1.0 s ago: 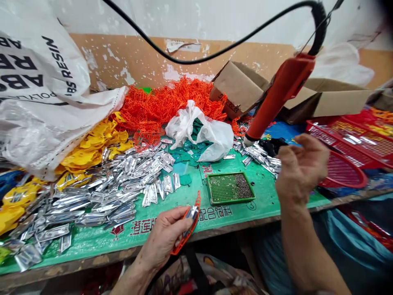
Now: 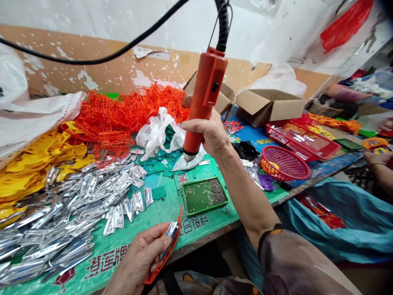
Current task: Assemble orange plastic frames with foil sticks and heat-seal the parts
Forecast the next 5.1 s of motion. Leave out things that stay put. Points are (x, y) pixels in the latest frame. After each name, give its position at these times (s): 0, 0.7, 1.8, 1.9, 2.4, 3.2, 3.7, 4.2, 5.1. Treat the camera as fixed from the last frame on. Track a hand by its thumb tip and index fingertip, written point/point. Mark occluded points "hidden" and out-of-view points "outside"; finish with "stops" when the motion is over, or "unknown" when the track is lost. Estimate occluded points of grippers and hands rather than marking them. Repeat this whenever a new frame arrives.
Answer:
orange toy car frame with silver trim: (168, 246) (170, 234) (173, 232) (173, 232) (171, 233) (171, 232) (172, 234) (164, 228) (172, 226)
red electric screwdriver: (204, 102) (229, 141) (227, 143) (231, 141) (224, 151) (207, 159) (222, 163) (242, 142) (234, 146)
left hand: (175, 236)/(178, 228) (179, 226)/(179, 219) (181, 221)/(182, 215) (181, 221)/(183, 215) (182, 222)/(186, 214) (181, 224)/(186, 214) (183, 224)/(186, 214) (169, 216)/(169, 211) (175, 215)/(170, 218)
right hand: (185, 124)/(192, 112) (208, 151)/(215, 134) (207, 153)/(212, 140) (209, 152)/(213, 138) (205, 170)/(211, 155) (186, 186)/(193, 170) (183, 195)/(185, 185) (207, 165)/(212, 158) (211, 157)/(216, 156)

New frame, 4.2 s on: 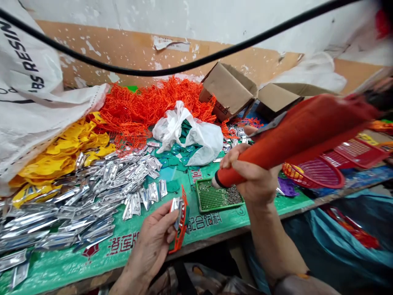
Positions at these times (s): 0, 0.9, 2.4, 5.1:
orange toy car frame with silver trim: (179, 220) (187, 219) (189, 226) (98, 256)
red electric screwdriver: (295, 138) (265, 143) hidden hidden
left hand: (185, 209)/(184, 204) (191, 209)/(185, 211) (194, 207)/(189, 214) (77, 253)/(78, 234)
right hand: (231, 162)/(237, 155) (231, 154)/(237, 153) (202, 197)/(212, 162) (185, 162)/(197, 137)

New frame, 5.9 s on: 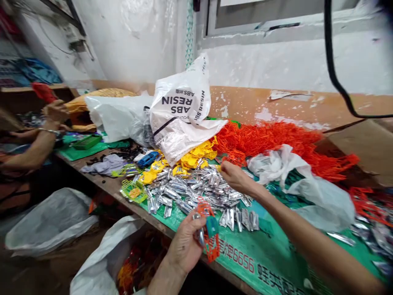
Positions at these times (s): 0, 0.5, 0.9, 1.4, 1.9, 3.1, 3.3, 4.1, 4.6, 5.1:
orange toy car frame with silver trim: (209, 231) (261, 253) (275, 259) (290, 255) (279, 246) (287, 289) (283, 287) outside outside outside
yellow toy car hood: (219, 168) (283, 252) (290, 245) (312, 265) (320, 267) (290, 249) (286, 244) (294, 270) (308, 279) (302, 275)
left hand: (210, 217)/(207, 207) (267, 266)/(278, 237) (290, 268)/(295, 245) (280, 272)/(307, 253) (283, 273)/(319, 263) (298, 268)/(298, 264) (281, 241)/(285, 248) (298, 277)/(290, 285) (320, 291)/outside (315, 286)/(308, 291)
right hand: (222, 171)/(222, 175) (298, 263)/(269, 240) (302, 259)/(295, 234) (319, 292)/(297, 234) (345, 293)/(315, 246) (298, 257)/(283, 227) (293, 254)/(279, 228) (308, 285)/(292, 249) outside (392, 227)/outside

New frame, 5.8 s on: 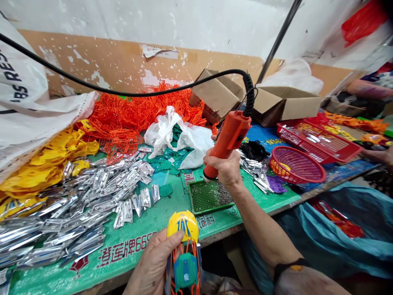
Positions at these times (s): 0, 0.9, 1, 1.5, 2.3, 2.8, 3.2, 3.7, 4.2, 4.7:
orange toy car frame with silver trim: (185, 269) (187, 266) (187, 265) (189, 269) (190, 269) (188, 272) (188, 278) (189, 275) (192, 258) (192, 257)
red electric screwdriver: (227, 143) (231, 141) (237, 138) hidden (230, 167) (239, 170) (247, 188) (292, 147) (237, 143) (234, 144)
yellow toy car hood: (183, 226) (184, 224) (184, 223) (183, 225) (182, 224) (182, 227) (182, 229) (185, 226) (187, 219) (188, 219)
left hand: (186, 231)/(190, 233) (188, 228)/(192, 234) (188, 227)/(192, 235) (191, 227)/(191, 238) (188, 223)/(189, 238) (191, 228)/(190, 239) (190, 231)/(189, 243) (187, 232)/(192, 233) (190, 220)/(197, 230) (191, 220)/(196, 229)
right hand: (206, 158)/(209, 140) (207, 155)/(212, 145) (210, 154)/(215, 145) (197, 183)/(206, 178) (183, 193)/(194, 190) (185, 196)/(197, 185) (188, 203)/(202, 180) (224, 167)/(228, 165) (211, 154)/(216, 154) (210, 156)/(213, 156)

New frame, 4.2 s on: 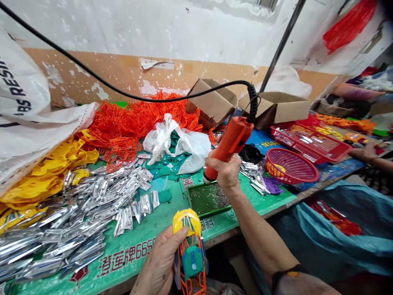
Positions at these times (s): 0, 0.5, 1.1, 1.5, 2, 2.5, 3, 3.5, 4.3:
red electric screwdriver: (229, 147) (227, 150) (226, 150) (242, 141) (256, 161) (249, 166) (247, 173) (269, 142) (232, 150)
left hand: (189, 224)/(197, 234) (190, 224)/(196, 233) (190, 224)/(196, 233) (190, 223)/(194, 229) (187, 221)/(190, 225) (188, 221)/(191, 225) (189, 221)/(190, 227) (190, 226)/(194, 234) (190, 225)/(195, 231)
right hand: (207, 159)/(212, 159) (206, 161)/(210, 161) (205, 162)/(209, 161) (213, 159)/(217, 159) (207, 194)/(210, 167) (201, 198)/(208, 169) (194, 208)/(199, 195) (225, 165)/(228, 162) (210, 161)/(213, 163)

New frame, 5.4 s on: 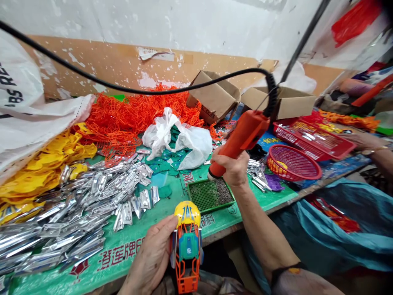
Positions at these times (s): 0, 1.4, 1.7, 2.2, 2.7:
red electric screwdriver: (239, 143) (238, 164) (244, 169) (245, 184) (240, 173)
right hand: (214, 155)/(217, 154) (186, 199)/(193, 177) (186, 201)/(196, 191) (184, 206)/(195, 199) (189, 199)/(199, 180)

